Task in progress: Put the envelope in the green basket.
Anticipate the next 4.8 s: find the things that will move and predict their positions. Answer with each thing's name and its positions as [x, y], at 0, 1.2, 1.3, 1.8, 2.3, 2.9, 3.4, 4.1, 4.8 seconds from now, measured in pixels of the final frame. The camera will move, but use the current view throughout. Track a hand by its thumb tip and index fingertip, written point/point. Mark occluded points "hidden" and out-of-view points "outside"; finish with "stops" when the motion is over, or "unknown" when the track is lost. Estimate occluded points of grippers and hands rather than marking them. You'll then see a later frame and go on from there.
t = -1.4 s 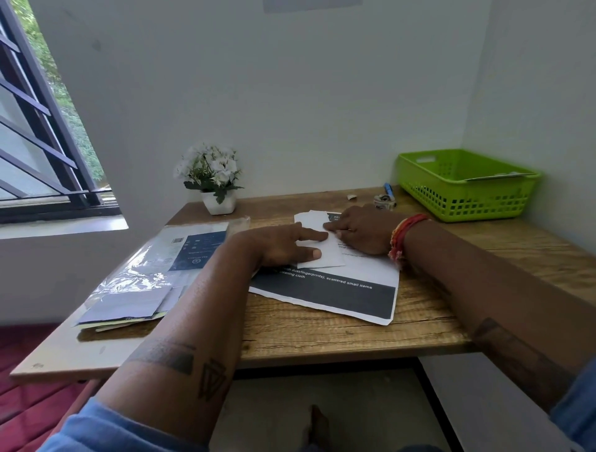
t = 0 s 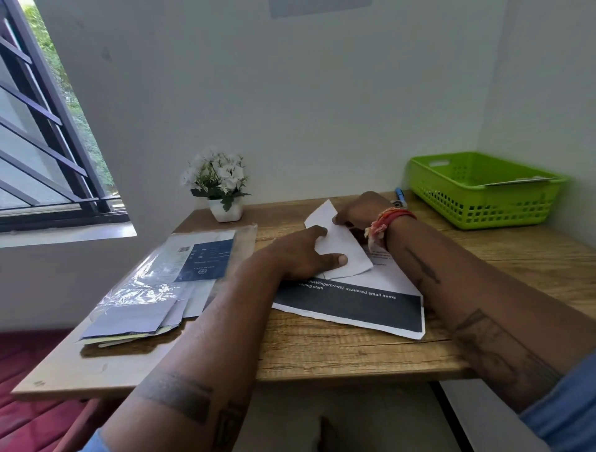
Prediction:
folded white paper: [337, 242] [326, 265] [326, 265] [326, 265] [326, 265] [326, 265] [326, 265] [344, 250] [351, 231]
white envelope: [130, 317] [130, 317] [130, 317] [144, 311] [121, 311] [91, 260] [191, 240] [223, 270] [221, 270]
left hand: [345, 252]/[325, 228] [308, 225]/[307, 231] [292, 232]/[296, 240] [87, 329]/[112, 310] [22, 310]/[26, 289] outside/[16, 170] [204, 189]/[200, 164] [322, 256]/[315, 234] [320, 257]/[315, 238]
right hand: [335, 220]/[346, 223] [328, 227]/[333, 229] [304, 236]/[309, 240] [114, 350]/[132, 312] [81, 307]/[106, 312] [2, 79]/[11, 110] [229, 191]/[242, 203] [320, 220]/[339, 228] [356, 203]/[359, 211]

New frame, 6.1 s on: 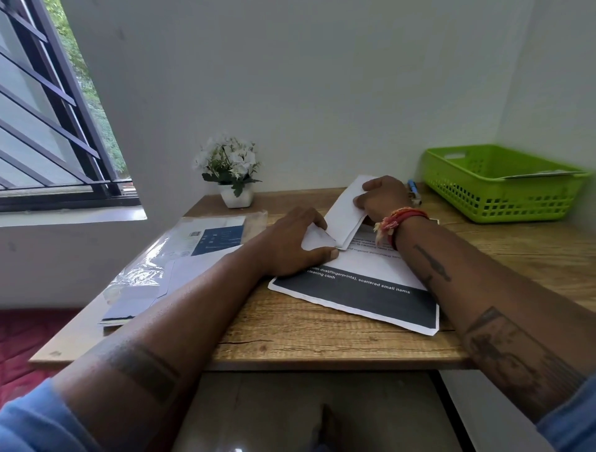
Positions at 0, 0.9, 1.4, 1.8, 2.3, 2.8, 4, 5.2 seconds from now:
folded white paper: [348, 212] [337, 215] [335, 216] [329, 221] [330, 219] hidden hidden hidden
left hand: [338, 249]/[327, 225] [338, 248]/[325, 224] [337, 246]/[325, 221] [337, 247]/[323, 222] [336, 248]/[323, 222] [339, 250]/[329, 217] [332, 237]/[330, 221] [323, 228]/[333, 223]
right hand: [363, 200]/[371, 196] [333, 211]/[339, 218] [349, 208]/[351, 219] [341, 218]/[346, 222] [326, 228]/[336, 238] [340, 222]/[334, 232] [334, 228]/[339, 237] [327, 243]/[355, 245]

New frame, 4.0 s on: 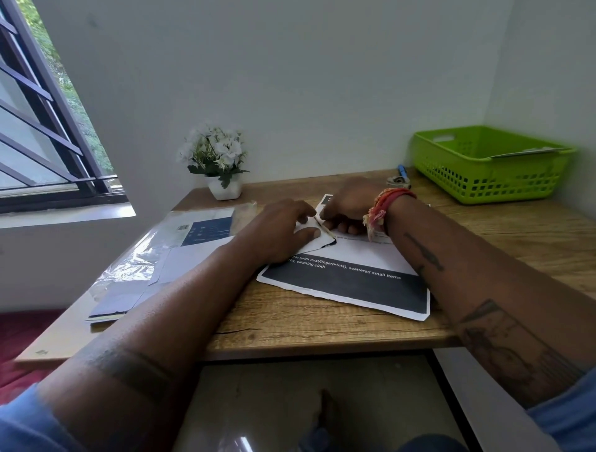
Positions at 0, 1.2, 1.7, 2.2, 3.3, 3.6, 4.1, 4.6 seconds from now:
white envelope: [225, 247] [223, 247] [227, 246] [231, 246] [350, 127] [387, 192] [386, 223] [370, 236]
left hand: [320, 224]/[318, 208] [311, 216]/[321, 210] [319, 215]/[301, 216] [321, 216]/[313, 219] [315, 47]/[322, 61] [301, 178]/[294, 183] [328, 225]/[326, 219] [335, 235]/[329, 216]
right hand: [323, 215]/[328, 224] [316, 230]/[344, 231] [326, 241]/[345, 232] [326, 243]/[339, 234] [331, 128]/[334, 63] [365, 210]/[335, 173] [337, 246]/[329, 222] [394, 234]/[395, 210]

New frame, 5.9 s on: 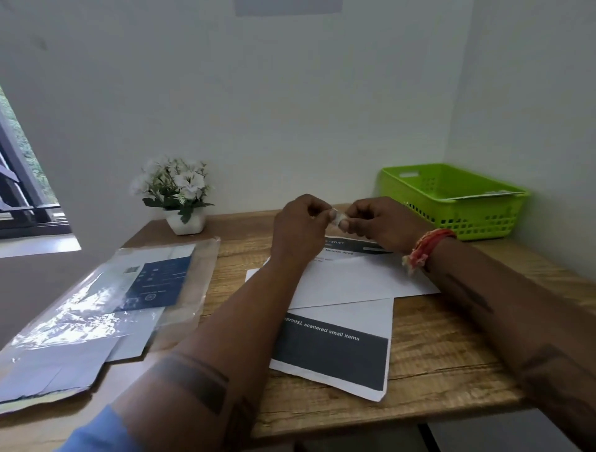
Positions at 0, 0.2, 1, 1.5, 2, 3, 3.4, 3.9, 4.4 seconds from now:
small postage stamp: [338, 217] [339, 217] [340, 222] [356, 238] [363, 231] [390, 260] [394, 263] stops
left hand: [330, 210]/[328, 210] [323, 207]/[323, 209] [337, 217]/[335, 206] [352, 227]/[351, 213] [365, 237]/[362, 244] [383, 266]/[381, 255] [383, 263]/[392, 248] [380, 261]/[392, 254] [379, 261]/[391, 255]
right hand: [339, 223]/[349, 229] [344, 222]/[352, 230] [340, 220]/[344, 222] [363, 238]/[361, 233] [367, 229]/[359, 219] [395, 264]/[388, 252] [391, 266]/[398, 253] [387, 266]/[402, 259] [393, 250]/[412, 252]

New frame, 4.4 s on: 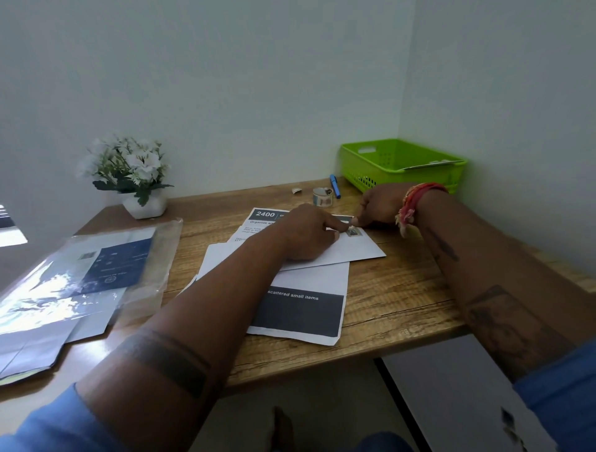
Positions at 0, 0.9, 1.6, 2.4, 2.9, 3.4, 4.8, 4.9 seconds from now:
white envelope: [298, 257] [298, 257] [298, 257] [298, 257] [298, 257] [300, 258] [427, 134] [448, 133]
left hand: [337, 229]/[348, 223] [336, 228]/[347, 222] [336, 228]/[346, 223] [336, 227]/[347, 222] [337, 227]/[346, 222] [337, 231]/[336, 213] [403, 156]/[405, 133] [408, 165]/[402, 144]
right hand: [350, 219]/[368, 220] [348, 222]/[364, 222] [344, 222]/[364, 223] [347, 233]/[358, 227] [353, 223]/[362, 223] [360, 222]/[364, 220] [477, 137]/[481, 141] [495, 133]/[500, 136]

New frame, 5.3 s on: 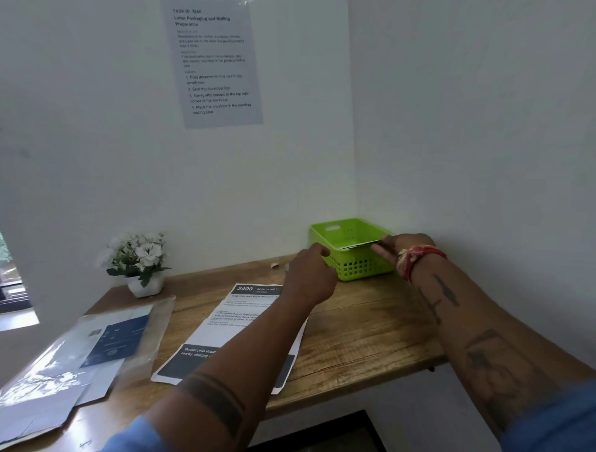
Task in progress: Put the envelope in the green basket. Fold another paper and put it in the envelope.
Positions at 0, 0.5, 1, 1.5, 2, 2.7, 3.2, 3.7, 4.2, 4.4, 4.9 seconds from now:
printed sheet with dark bands: [235, 326] [235, 326] [249, 335] [256, 320] [232, 324] stops
left hand: [330, 270]/[328, 255] [299, 284]/[273, 278] [297, 327]/[284, 298] [280, 301]/[281, 297] [252, 261]/[259, 279] [268, 296]/[276, 290] stops
right hand: [380, 237]/[384, 237] [312, 257]/[320, 271] [286, 281]/[302, 287] [290, 268]/[300, 277] [276, 283]/[277, 287] [275, 294]/[279, 289] [276, 306]/[283, 301] [282, 324]/[286, 309] [290, 338]/[283, 313] [289, 298]/[281, 298] [286, 291]/[275, 292]

